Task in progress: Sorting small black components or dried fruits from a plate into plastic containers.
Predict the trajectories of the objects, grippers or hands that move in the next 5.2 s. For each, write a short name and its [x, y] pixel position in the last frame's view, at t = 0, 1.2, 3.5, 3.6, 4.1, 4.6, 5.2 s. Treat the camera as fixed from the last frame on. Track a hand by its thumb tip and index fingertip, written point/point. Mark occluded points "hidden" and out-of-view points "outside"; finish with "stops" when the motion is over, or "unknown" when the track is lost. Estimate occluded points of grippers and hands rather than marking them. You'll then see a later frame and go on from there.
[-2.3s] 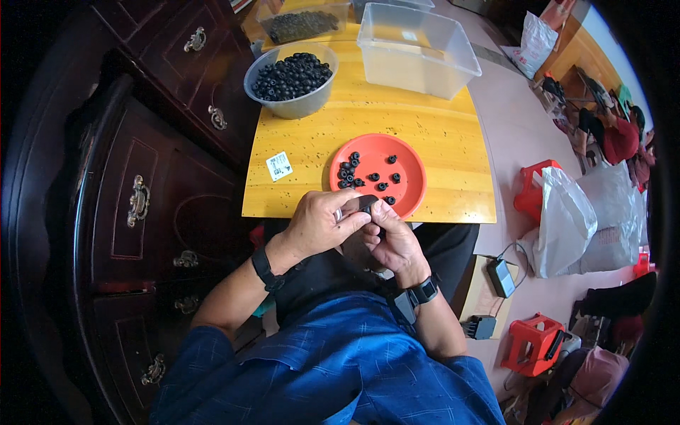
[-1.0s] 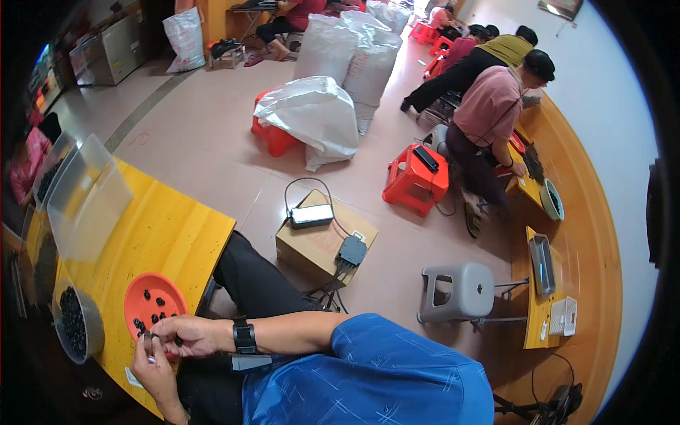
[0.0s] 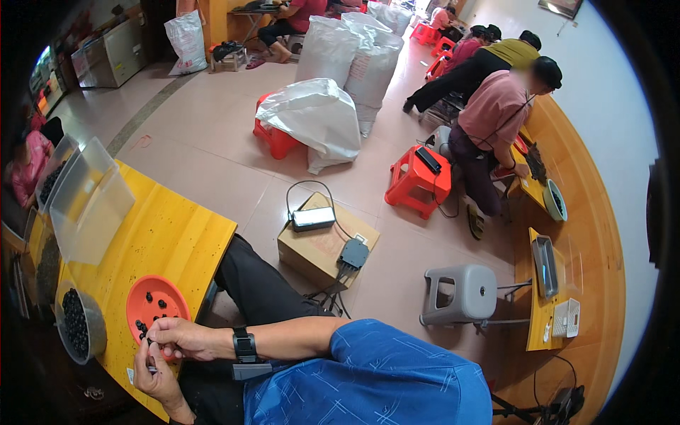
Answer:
small dark-bladed knife: [150, 354] [145, 353] [75, 342] [114, 340] [173, 342] [172, 352] [165, 352]
left hand: [152, 346]/[144, 338] [148, 347]/[143, 341] [81, 337]/[71, 336] [123, 342]/[108, 333] [183, 348]/[171, 347] [184, 354]/[175, 357] [179, 354]/[166, 355]
right hand: [149, 332]/[153, 339] [148, 338]/[150, 340] [163, 318]/[158, 333] [164, 310]/[158, 328] [168, 328]/[165, 334] [174, 342]/[173, 344] [171, 334]/[174, 338]

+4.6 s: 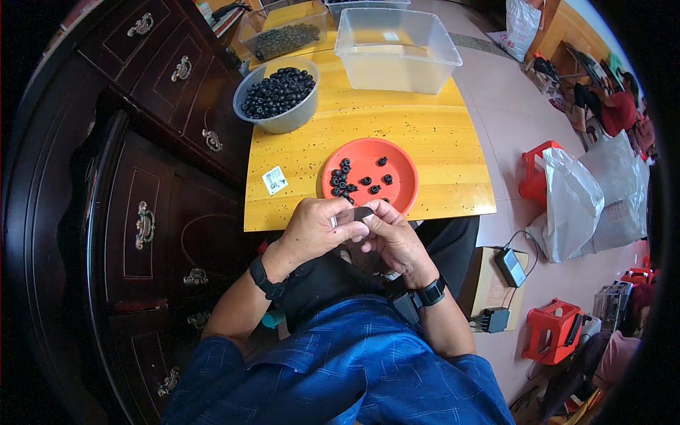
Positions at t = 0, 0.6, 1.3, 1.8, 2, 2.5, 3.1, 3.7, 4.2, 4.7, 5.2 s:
small dark-bladed knife: [355, 215] [353, 208] [358, 213] [353, 221] [331, 205] [298, 138] [332, 180] [331, 181] [371, 205] [372, 207] [364, 210]
handful of small black plastic caps: hidden hidden hidden hidden hidden hidden hidden [415, 197] [386, 219] [378, 229] [378, 233]
small black plastic cap: [387, 178] [387, 178] [387, 178] [387, 178] [387, 178] [390, 180] [398, 198] stops
left hand: [363, 229]/[351, 220] [364, 226]/[348, 210] [369, 226]/[344, 216] [355, 226]/[348, 214] [328, 222]/[319, 216] [306, 148]/[295, 142] [335, 193]/[328, 187] [337, 196]/[331, 190] [368, 216]/[367, 202] [365, 220]/[361, 205] [372, 218]/[372, 207]
right hand: [369, 212]/[363, 211] [378, 206]/[374, 211] [372, 211]/[369, 213] [363, 215]/[361, 216] [370, 210]/[374, 203] [362, 206]/[361, 189] [364, 227]/[375, 221] [425, 170]/[408, 174] [393, 189]/[368, 188] [375, 210]/[365, 203] [377, 207]/[368, 205]

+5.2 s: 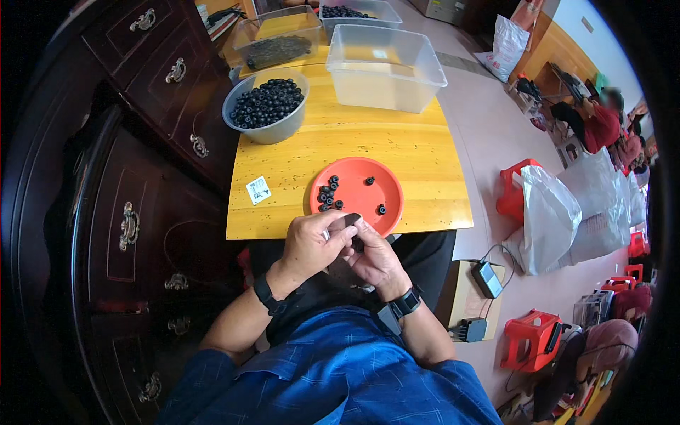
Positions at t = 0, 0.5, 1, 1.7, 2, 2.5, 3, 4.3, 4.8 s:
small dark-bladed knife: [345, 222] [345, 231] [345, 213] [348, 223] [348, 223] [343, 221] [278, 144] [329, 217] [344, 230]
handful of small black plastic caps: [358, 244] [361, 245] [363, 234] [360, 241] [360, 245] [355, 238] [350, 232] [353, 231] [354, 241]
left hand: [353, 230]/[353, 220] [353, 230]/[351, 219] [347, 223]/[336, 222] [353, 238]/[340, 226] [355, 237]/[334, 232] [344, 230]/[334, 224] [293, 157]/[283, 151] [343, 229]/[342, 215] [345, 230]/[349, 216]
right hand: [358, 219]/[349, 218] [359, 217]/[353, 219] [370, 211]/[359, 219] [361, 217]/[353, 222] [359, 217]/[351, 223] [350, 215]/[345, 219] [362, 206]/[340, 205] [362, 213]/[355, 218] [361, 219]/[350, 215]

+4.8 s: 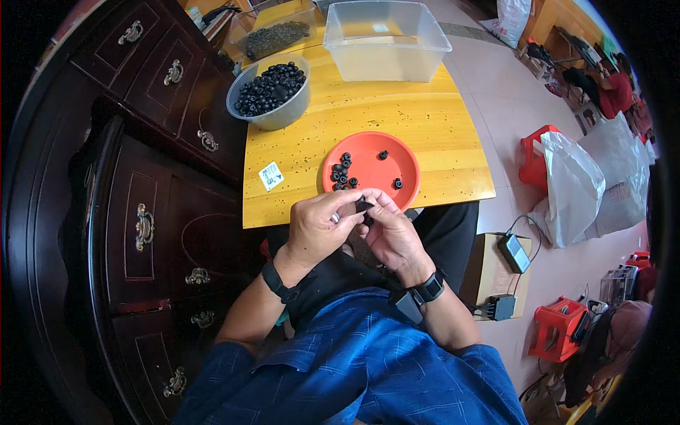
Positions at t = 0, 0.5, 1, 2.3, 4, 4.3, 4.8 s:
small dark-bladed knife: [356, 208] [345, 196] [356, 199] [334, 166] [339, 208] [348, 207] [361, 208]
left hand: [358, 208]/[360, 193] [362, 214]/[343, 205] [366, 215]/[354, 196] [344, 177]/[339, 149] [357, 219]/[362, 205] [361, 220]/[353, 203] [372, 222]/[354, 209]
right hand: [374, 195]/[362, 191] [375, 196]/[363, 192] [369, 198]/[360, 198] [383, 188]/[360, 187] [370, 213]/[356, 210] [376, 208]/[365, 205] [374, 207]/[366, 205]

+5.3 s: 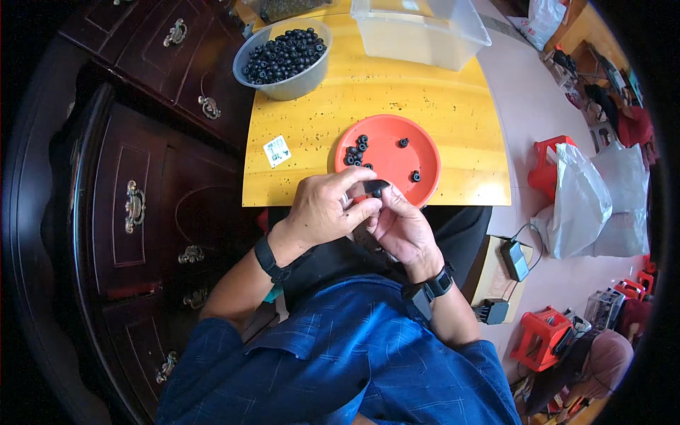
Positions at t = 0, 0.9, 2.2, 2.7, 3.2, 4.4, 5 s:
small dark-bladed knife: [369, 188] [324, 140] [323, 145] [321, 141] [323, 145] [384, 186] [364, 174]
left hand: [373, 198]/[371, 180] [329, 153]/[317, 136] [329, 164]/[327, 159] [326, 159]/[322, 156] [331, 160]/[326, 144] [376, 198]/[375, 182] [378, 194]/[385, 187]
right hand: [388, 185]/[382, 189] [398, 176]/[401, 146] [376, 178]/[382, 166] [355, 212]/[364, 198] [433, 153]/[408, 161] [387, 185]/[377, 181] [396, 185]/[393, 194]

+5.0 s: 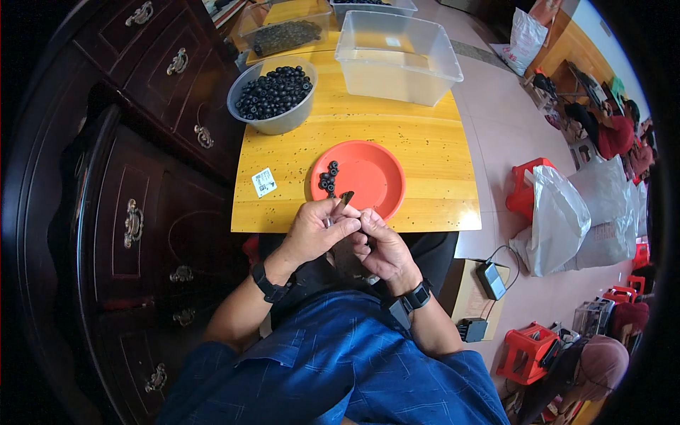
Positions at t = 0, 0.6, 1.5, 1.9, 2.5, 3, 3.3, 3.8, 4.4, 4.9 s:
small dark-bladed knife: [341, 205] [350, 206] [358, 214] [356, 215] [289, 123] [348, 221] [348, 216] [324, 194] [336, 215] [340, 214]
left hand: [353, 223]/[359, 217] [354, 219]/[350, 209] [364, 228]/[350, 217] [363, 222]/[339, 221] [309, 134]/[295, 127] [347, 233]/[349, 216] [346, 225]/[347, 213] [340, 211]/[338, 209] [356, 226]/[351, 218] [352, 221]/[346, 216]
right hand: [369, 214]/[367, 223] [375, 210]/[368, 209] [370, 215]/[363, 212] [368, 213]/[366, 211] [378, 207]/[364, 205] [356, 209]/[340, 200] [356, 208]/[346, 201] [352, 207]/[346, 209] [357, 207]/[351, 210] [363, 208]/[356, 215]

